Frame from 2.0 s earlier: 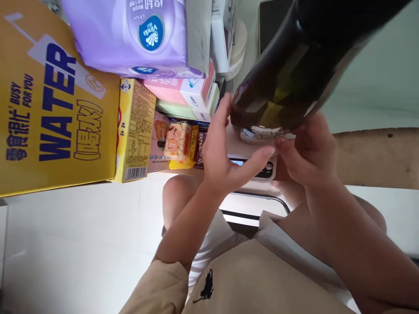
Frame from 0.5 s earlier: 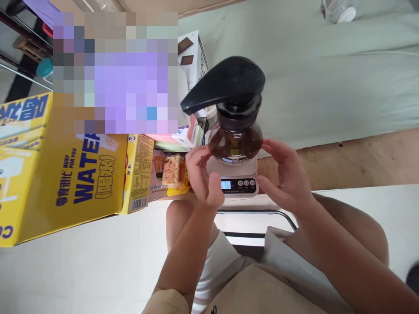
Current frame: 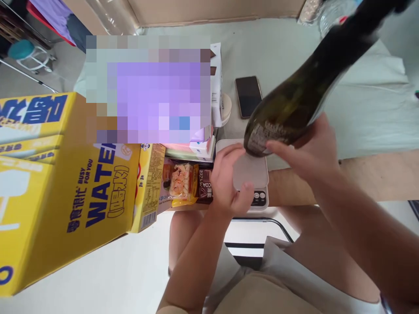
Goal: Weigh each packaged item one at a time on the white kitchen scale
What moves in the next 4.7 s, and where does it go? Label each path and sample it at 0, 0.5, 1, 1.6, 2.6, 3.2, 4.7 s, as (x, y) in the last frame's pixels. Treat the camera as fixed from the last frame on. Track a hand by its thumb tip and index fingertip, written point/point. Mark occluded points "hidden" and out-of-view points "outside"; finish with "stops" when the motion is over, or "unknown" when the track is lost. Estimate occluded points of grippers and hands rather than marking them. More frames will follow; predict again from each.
dark green pump bottle: (302, 94) (262, 66) (237, 50) (233, 52) (235, 66) stops
purple tissue pack: (159, 100) (159, 100) (159, 100) (159, 100) (194, 114) (249, 157) (330, 154)
left hand: (252, 184)/(249, 150) (244, 188)/(240, 155) (234, 188)/(234, 156) (223, 189)/(226, 157) (173, 187)/(183, 187) (212, 176)/(216, 184) (269, 208)/(263, 186)

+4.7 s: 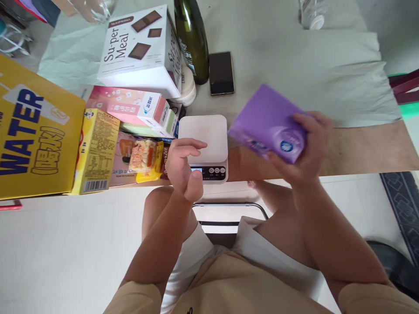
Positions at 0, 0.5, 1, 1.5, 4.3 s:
purple tissue pack: (270, 125) (343, 128) (338, 134) (339, 149) (339, 149)
yellow WATER carton: (36, 131) (36, 131) (36, 131) (36, 131) (197, 131)
left hand: (197, 173)/(200, 156) (212, 169)/(214, 158) (207, 174)/(211, 162) (207, 176)/(212, 161) (204, 214)/(187, 157)
right hand: (263, 155)/(287, 115) (320, 145)/(360, 126) (313, 151)/(349, 129) (311, 157)/(359, 131) unknown

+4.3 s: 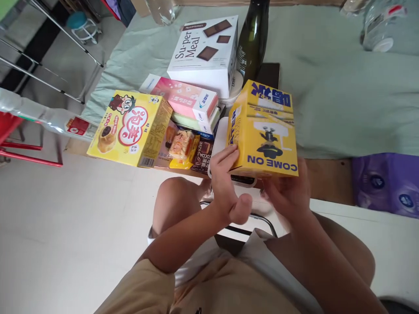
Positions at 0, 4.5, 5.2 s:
yellow WATER carton: (263, 129) outside outside
left hand: (250, 207)/(240, 151) (339, 194)/(356, 187) (72, 162)/(62, 161)

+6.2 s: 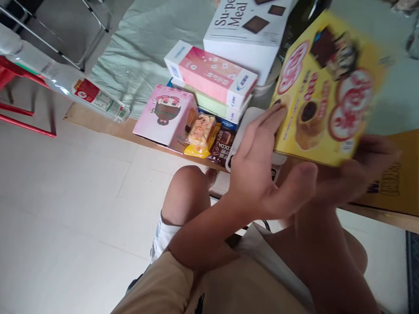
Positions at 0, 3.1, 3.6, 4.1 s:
yellow cream puff box: (331, 92) outside outside outside
right hand: (328, 153)/(322, 134) outside unknown

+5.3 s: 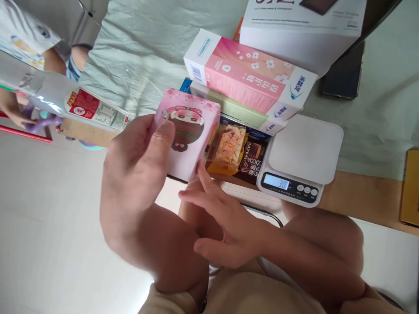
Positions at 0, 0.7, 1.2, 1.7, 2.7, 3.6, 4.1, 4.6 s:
pink cartoon girl box: (185, 133) (299, 130) outside outside hidden outside outside outside

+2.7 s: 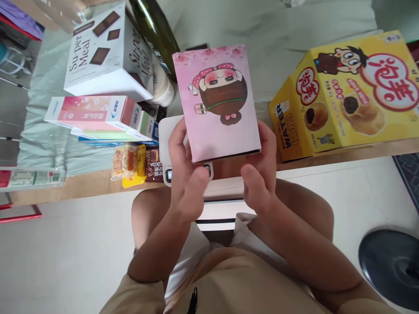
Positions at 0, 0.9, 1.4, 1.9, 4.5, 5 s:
pink cartoon girl box: (217, 103) (265, 107) outside outside hidden hidden
pink toothpaste box: (92, 113) (92, 113) (92, 113) (92, 113) (92, 113) (65, 112)
left hand: (214, 169)/(204, 121) (235, 146)/(232, 119) unknown

